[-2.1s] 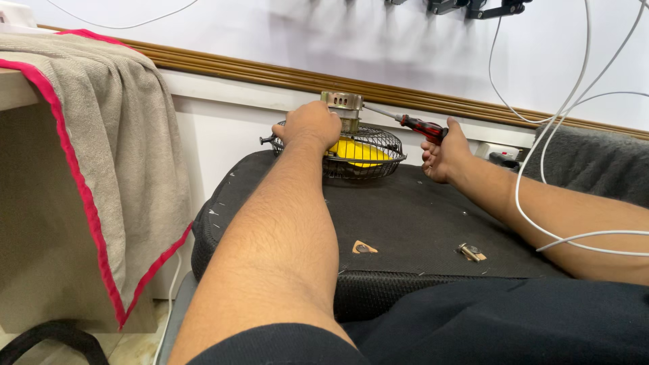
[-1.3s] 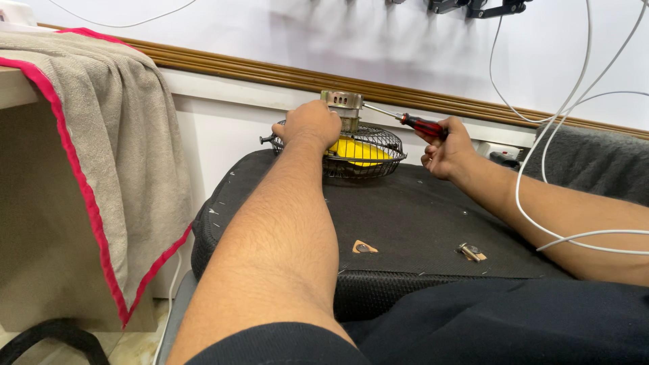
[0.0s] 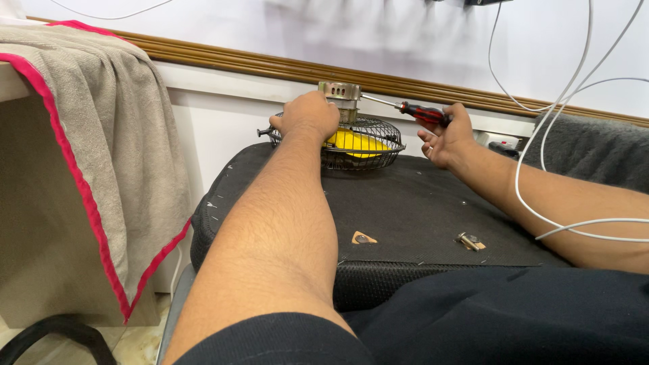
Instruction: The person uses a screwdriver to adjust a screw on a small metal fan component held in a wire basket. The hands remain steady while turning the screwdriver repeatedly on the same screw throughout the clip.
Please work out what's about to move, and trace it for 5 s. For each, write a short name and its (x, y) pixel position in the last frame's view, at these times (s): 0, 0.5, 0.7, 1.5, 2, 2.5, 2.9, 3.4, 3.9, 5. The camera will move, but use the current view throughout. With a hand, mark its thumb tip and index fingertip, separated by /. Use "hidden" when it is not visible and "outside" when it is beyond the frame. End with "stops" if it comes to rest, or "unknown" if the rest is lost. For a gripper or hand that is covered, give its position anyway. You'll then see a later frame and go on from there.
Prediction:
right hand: (447, 108)/(431, 118) (446, 107)/(427, 118) (462, 96)/(433, 120) (453, 105)/(428, 116) (453, 104)/(430, 123) (446, 108)/(426, 121) (458, 103)/(430, 123) stops

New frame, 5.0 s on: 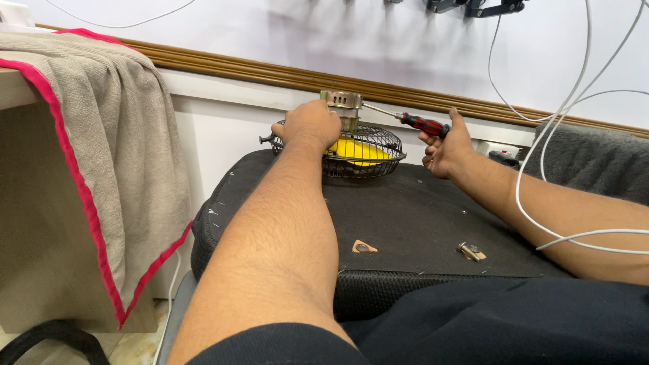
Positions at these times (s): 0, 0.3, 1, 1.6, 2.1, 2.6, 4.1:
right hand: (455, 111)/(429, 132) (440, 123)/(432, 127) (443, 120)/(434, 128) (443, 119)/(434, 127) (444, 122)/(432, 128) (449, 111)/(433, 133) (444, 119)/(430, 128)

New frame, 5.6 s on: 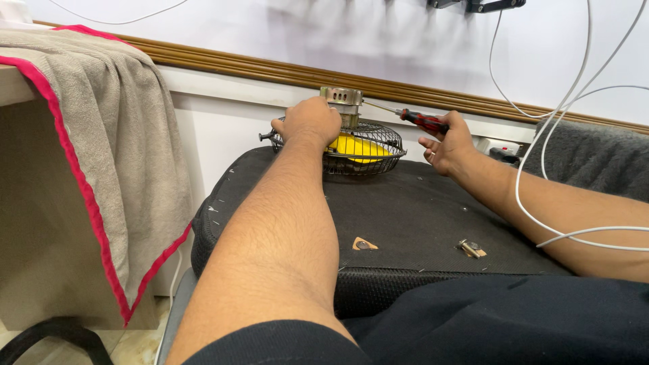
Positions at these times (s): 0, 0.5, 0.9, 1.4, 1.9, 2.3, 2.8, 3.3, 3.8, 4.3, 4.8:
left hand: (330, 114)/(328, 121) (330, 111)/(328, 121) (331, 112)/(327, 120) (331, 114)/(328, 122) (331, 111)/(327, 112) (330, 114)/(331, 115) (328, 118)/(328, 118) (329, 116)/(329, 113) (327, 109)/(327, 106) (333, 112)/(332, 113) (332, 111)/(330, 111)
right hand: (443, 116)/(437, 125) (442, 116)/(434, 120) (440, 123)/(433, 123) (447, 113)/(428, 122) (453, 111)/(432, 126) (454, 114)/(436, 121) (452, 115)/(437, 122) (454, 108)/(436, 124) (442, 108)/(438, 117) (442, 116)/(434, 123) (448, 107)/(433, 126)

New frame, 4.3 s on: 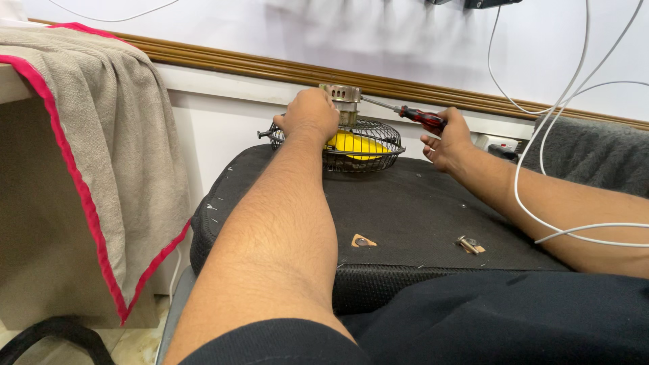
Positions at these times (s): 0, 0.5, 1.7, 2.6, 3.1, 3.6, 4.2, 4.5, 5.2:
right hand: (441, 114)/(433, 121) (447, 105)/(432, 125) (443, 113)/(433, 123) (452, 105)/(436, 124) (443, 111)/(438, 115) (445, 107)/(444, 107) (445, 103)/(438, 118) (445, 104)/(434, 116) (445, 109)/(437, 115)

